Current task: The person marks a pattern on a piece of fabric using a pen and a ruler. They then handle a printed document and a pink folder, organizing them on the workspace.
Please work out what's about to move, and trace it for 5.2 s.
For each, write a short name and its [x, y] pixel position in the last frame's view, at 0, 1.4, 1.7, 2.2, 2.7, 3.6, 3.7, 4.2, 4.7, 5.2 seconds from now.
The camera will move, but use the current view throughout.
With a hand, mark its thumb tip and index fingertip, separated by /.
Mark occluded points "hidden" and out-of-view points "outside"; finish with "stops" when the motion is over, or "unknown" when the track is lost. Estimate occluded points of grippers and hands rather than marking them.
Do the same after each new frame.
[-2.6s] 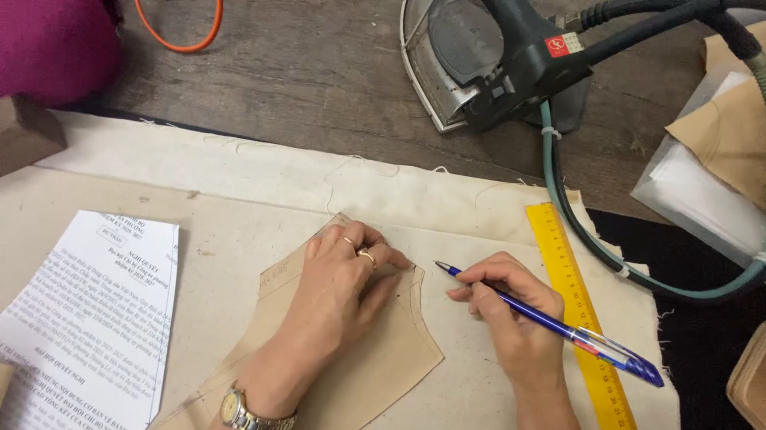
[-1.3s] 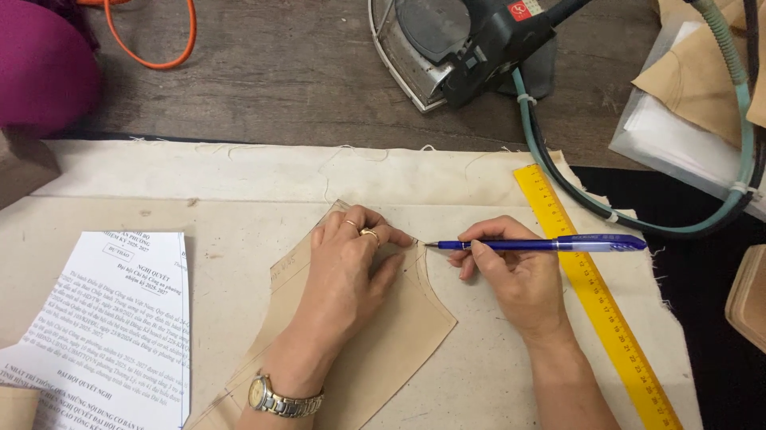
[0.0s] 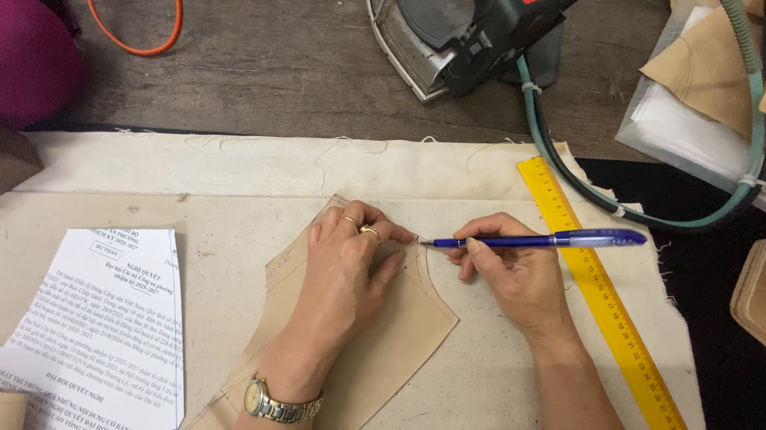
right hand: [468, 244]/[459, 241] [464, 241]/[455, 239] [463, 245]/[453, 245] [464, 248]/[454, 249] [463, 241]/[453, 242] [462, 245]/[454, 250] [463, 246]/[454, 252] [465, 250]/[458, 259] [467, 258]/[459, 265] [468, 260]/[461, 269]

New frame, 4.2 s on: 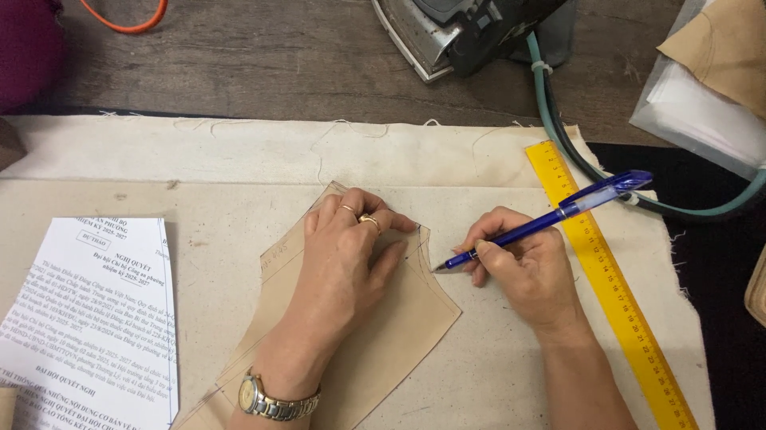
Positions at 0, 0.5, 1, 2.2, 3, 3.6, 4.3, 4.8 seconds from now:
blue ballpoint pen: [543, 222] [544, 222] [543, 224] [553, 218] [504, 248] [499, 234] stops
left hand: [396, 247]/[407, 232] [396, 249]/[406, 232] [396, 250]/[406, 232] [397, 246]/[407, 229] [387, 240]/[392, 229] outside/[254, 411] outside [43, 408]/outside
right hand: [474, 240]/[466, 250] [476, 249]/[468, 256] [476, 252]/[470, 260] [484, 239]/[475, 248] [483, 213]/[486, 193] stops

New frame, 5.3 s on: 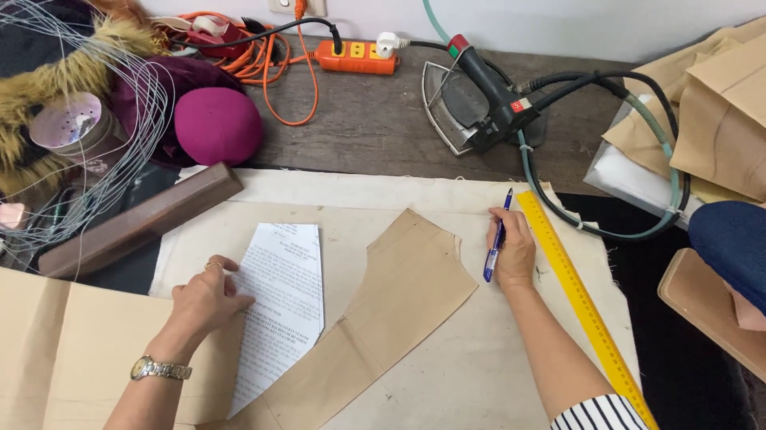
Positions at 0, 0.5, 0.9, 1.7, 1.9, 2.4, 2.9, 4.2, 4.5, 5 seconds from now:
blue ballpoint pen: [498, 236] [498, 236] [498, 235] [505, 236] [518, 251] [532, 296] [570, 288] [565, 305] [526, 312] [494, 305]
long brown paper sewing pattern: [385, 308] [385, 308] [385, 308] [385, 308] [385, 308] [385, 308] [361, 321] [266, 328] [256, 337] [245, 343]
white printed paper cutout: [279, 305] [279, 305] [278, 302] [335, 241] [375, 299] [433, 311] [483, 285] [488, 239] [471, 252] [448, 246]
left hand: [248, 305]/[234, 273] [248, 295]/[232, 269] [243, 283]/[237, 273] [267, 224]/[268, 220] [326, 283]/[320, 291] [354, 339]/[351, 309] [255, 426]/[254, 400] [32, 403]/[50, 369] [69, 423]/[94, 381] [337, 313]/[350, 294]
right hand: [494, 223]/[491, 212] [495, 223]/[491, 212] [496, 222]/[492, 211] [494, 219]/[493, 209] [504, 230]/[494, 227] [485, 284]/[480, 279] [534, 276]/[531, 272] [524, 284]/[526, 282] [499, 294]/[496, 290] [472, 285]/[467, 283]

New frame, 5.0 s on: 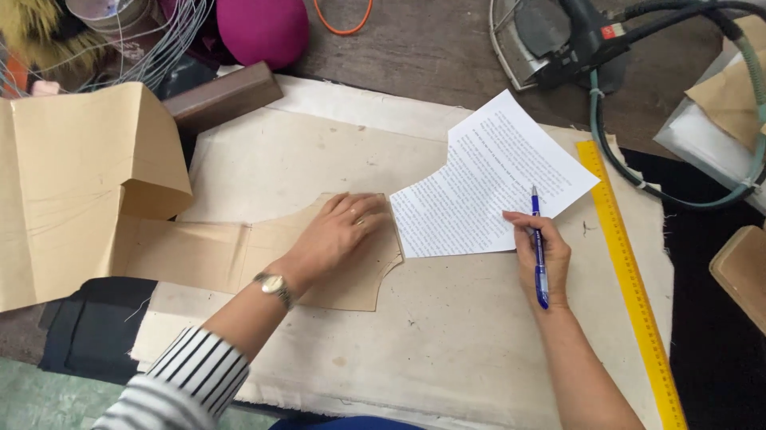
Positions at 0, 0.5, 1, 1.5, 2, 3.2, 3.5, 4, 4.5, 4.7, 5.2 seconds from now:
blue ballpoint pen: [539, 248] [534, 239] stops
white printed paper cutout: [493, 185] [489, 175] [483, 176] [482, 173] [485, 174] [485, 175] [481, 175] [477, 176] [476, 177] [475, 178] [484, 175]
left hand: [369, 237]/[383, 220] [388, 243]/[402, 226] [390, 249]/[399, 232] [389, 247]/[398, 228] [389, 248]/[402, 232] [392, 250]/[402, 233] [390, 248]/[399, 231] [387, 245]/[397, 229] [386, 245]/[396, 230] [386, 245]/[396, 229] [390, 245]/[399, 224]

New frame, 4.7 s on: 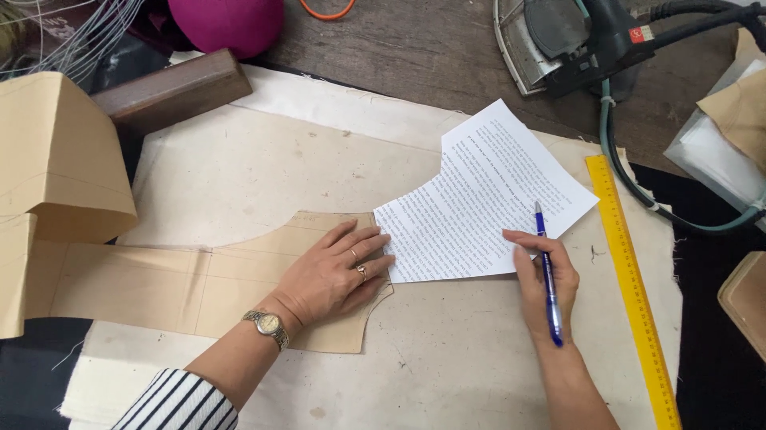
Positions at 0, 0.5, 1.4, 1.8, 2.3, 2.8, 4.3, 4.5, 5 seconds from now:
white printed paper cutout: [485, 203] [494, 199] stops

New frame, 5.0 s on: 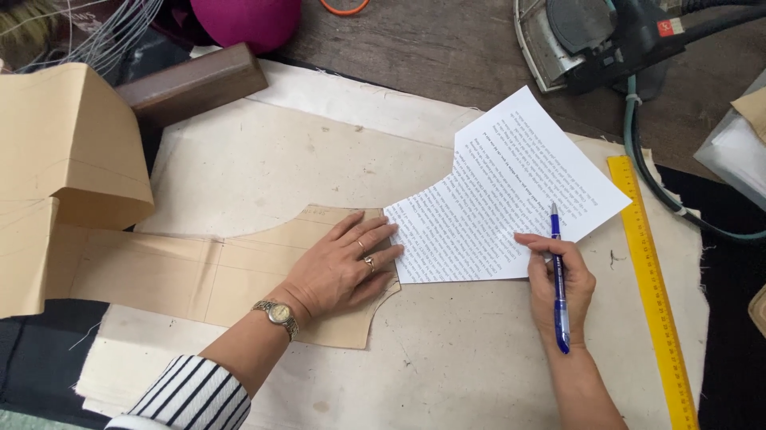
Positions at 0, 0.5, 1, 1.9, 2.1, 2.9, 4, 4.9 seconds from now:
blue ballpoint pen: [558, 277] [552, 279] [552, 282] [596, 295] [598, 299] [458, 259] [430, 267] [576, 269]
white printed paper cutout: [507, 197] [503, 199] [496, 205] stops
right hand: [535, 255]/[528, 247] [529, 253]/[525, 246] [528, 253]/[530, 247] [584, 258]/[588, 261] [588, 257]/[593, 261] [428, 238]/[417, 230] [399, 270]/[394, 240] [546, 235]/[571, 238]

